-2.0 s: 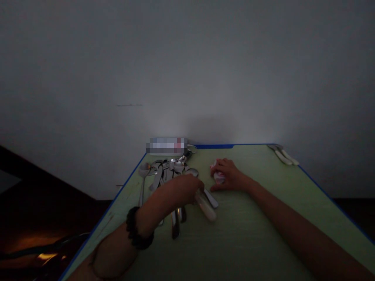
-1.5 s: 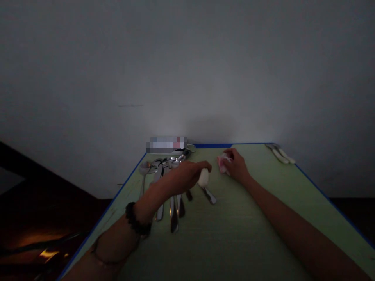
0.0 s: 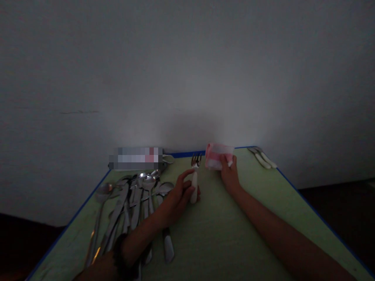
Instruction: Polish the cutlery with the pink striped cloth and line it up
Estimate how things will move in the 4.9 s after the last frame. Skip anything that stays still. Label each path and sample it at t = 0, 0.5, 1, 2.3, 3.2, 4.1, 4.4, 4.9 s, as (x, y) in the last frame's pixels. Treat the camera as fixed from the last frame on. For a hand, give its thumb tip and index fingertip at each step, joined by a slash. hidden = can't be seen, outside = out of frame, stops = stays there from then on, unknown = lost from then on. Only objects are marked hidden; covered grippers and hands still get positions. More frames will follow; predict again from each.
pink striped cloth: (219, 157) (207, 161) (206, 165) (200, 164) (202, 161) (204, 165) (202, 167) (202, 170)
left hand: (194, 188)/(195, 172) (191, 183)/(195, 175) (191, 182)/(195, 179) (196, 187)/(196, 195) (194, 185)/(197, 193) (195, 186)/(196, 193) (197, 190)/(197, 197) (198, 191)/(200, 195)
right hand: (223, 156)/(224, 158) (215, 161)/(214, 158) (216, 160)/(211, 161) (208, 169)/(205, 166) (212, 166)/(209, 166) (211, 164)/(209, 165) (210, 167)/(207, 169) (206, 175)/(206, 171)

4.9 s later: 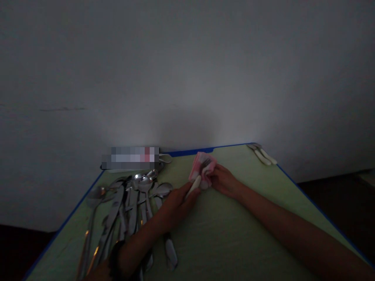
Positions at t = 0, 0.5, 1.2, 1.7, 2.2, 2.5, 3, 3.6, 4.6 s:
fork with cream handle: (199, 180) (197, 178) (198, 181) (199, 175) (198, 179) (198, 177) (203, 180) (200, 174) (196, 172)
pink striped cloth: (202, 169) (201, 167) (204, 172) (207, 166) (207, 171) (206, 168) (205, 170) (203, 173) (212, 162)
left hand: (198, 191)/(200, 195) (199, 191)/(200, 196) (198, 190)/(198, 199) (192, 185)/(196, 178) (195, 187)/(196, 192) (195, 186)/(196, 184) (198, 192)/(203, 199) (200, 195)/(196, 207) (185, 176)/(190, 174)
right hand: (206, 175)/(206, 170) (212, 160)/(208, 163) (204, 175)/(203, 169) (212, 162)/(209, 163) (206, 172)/(203, 169) (207, 167)/(206, 170) unknown

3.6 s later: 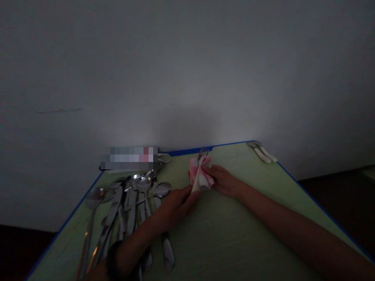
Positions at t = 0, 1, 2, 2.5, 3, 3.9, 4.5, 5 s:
pink striped cloth: (201, 173) (210, 161) (209, 163) (203, 168) (205, 166) stops
left hand: (198, 195)/(195, 207) (183, 175)/(188, 173) (188, 186)/(192, 180) (189, 186)/(193, 179) (195, 188)/(196, 178) (190, 183)/(193, 172) (195, 191)/(199, 175) (189, 183)/(192, 173)
right hand: (203, 168)/(200, 175) (215, 154)/(210, 158) (217, 152)/(206, 156) (206, 161)/(205, 167) (207, 157)/(202, 161) (209, 156)/(204, 160) (207, 159)/(204, 162) (210, 157)/(208, 158)

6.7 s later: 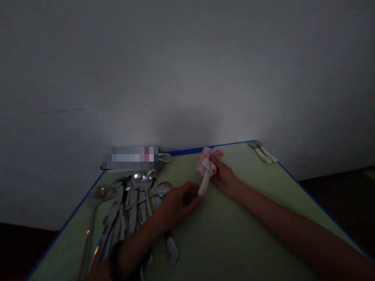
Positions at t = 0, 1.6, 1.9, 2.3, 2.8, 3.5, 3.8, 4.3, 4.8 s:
fork with cream handle: (207, 175) (183, 181) (178, 175) (192, 172) (196, 171) (199, 172) (201, 170) (199, 173) (199, 172)
pink striped cloth: (209, 162) (196, 180) (203, 165) (207, 162) (204, 165) (200, 170) (200, 169) (207, 162) (206, 162)
left hand: (201, 197)/(201, 193) (174, 172)/(179, 177) (164, 168)/(172, 170) (177, 175)/(187, 170) (190, 180)/(192, 196) (195, 190)/(194, 200) (195, 187)/(194, 198) (194, 187)/(190, 203) (196, 187)/(193, 200)
right hand: (211, 156)/(209, 159) (202, 174)/(201, 180) (209, 161)/(204, 170) (213, 158)/(209, 165) unknown

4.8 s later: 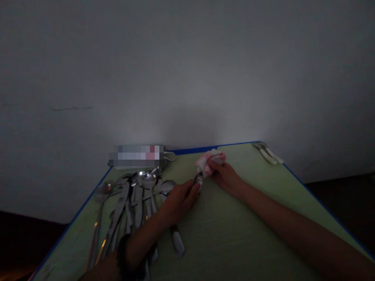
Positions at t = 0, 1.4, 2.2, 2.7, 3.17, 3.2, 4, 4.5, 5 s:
pink striped cloth: (210, 162) (212, 162) (205, 173) (207, 168) (208, 169) (208, 169) (206, 168) (210, 164) (212, 163)
right hand: (209, 162)/(206, 162) (211, 161)/(206, 165) (200, 175)/(203, 181) (205, 168)/(205, 176) (202, 171)/(202, 173) (202, 171)/(202, 173) (207, 169)/(203, 166) (214, 157)/(212, 163) (213, 158)/(210, 160)

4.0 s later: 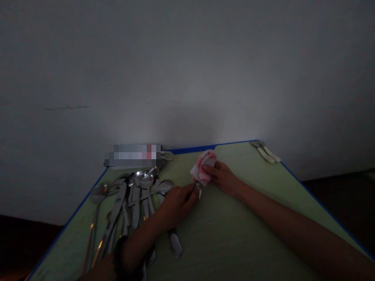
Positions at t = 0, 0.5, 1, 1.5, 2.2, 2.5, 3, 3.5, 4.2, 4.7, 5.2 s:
pink striped cloth: (204, 167) (208, 164) (210, 162) (208, 166) (208, 160) (207, 162) stops
left hand: (199, 192)/(193, 203) (199, 190)/(195, 202) (197, 186)/(196, 200) (198, 189)/(199, 197) (194, 182)/(197, 170) (196, 185)/(199, 170) (200, 191)/(201, 173) (199, 190)/(201, 173) stops
right hand: (205, 168)/(201, 165) (212, 156)/(210, 163) (211, 157)/(208, 159) (208, 162)/(205, 163) (213, 156)/(212, 159) (210, 157)/(209, 160) (211, 164)/(210, 165) (211, 164)/(209, 162) (214, 155)/(207, 154) (215, 153)/(213, 158) (215, 154)/(213, 156)

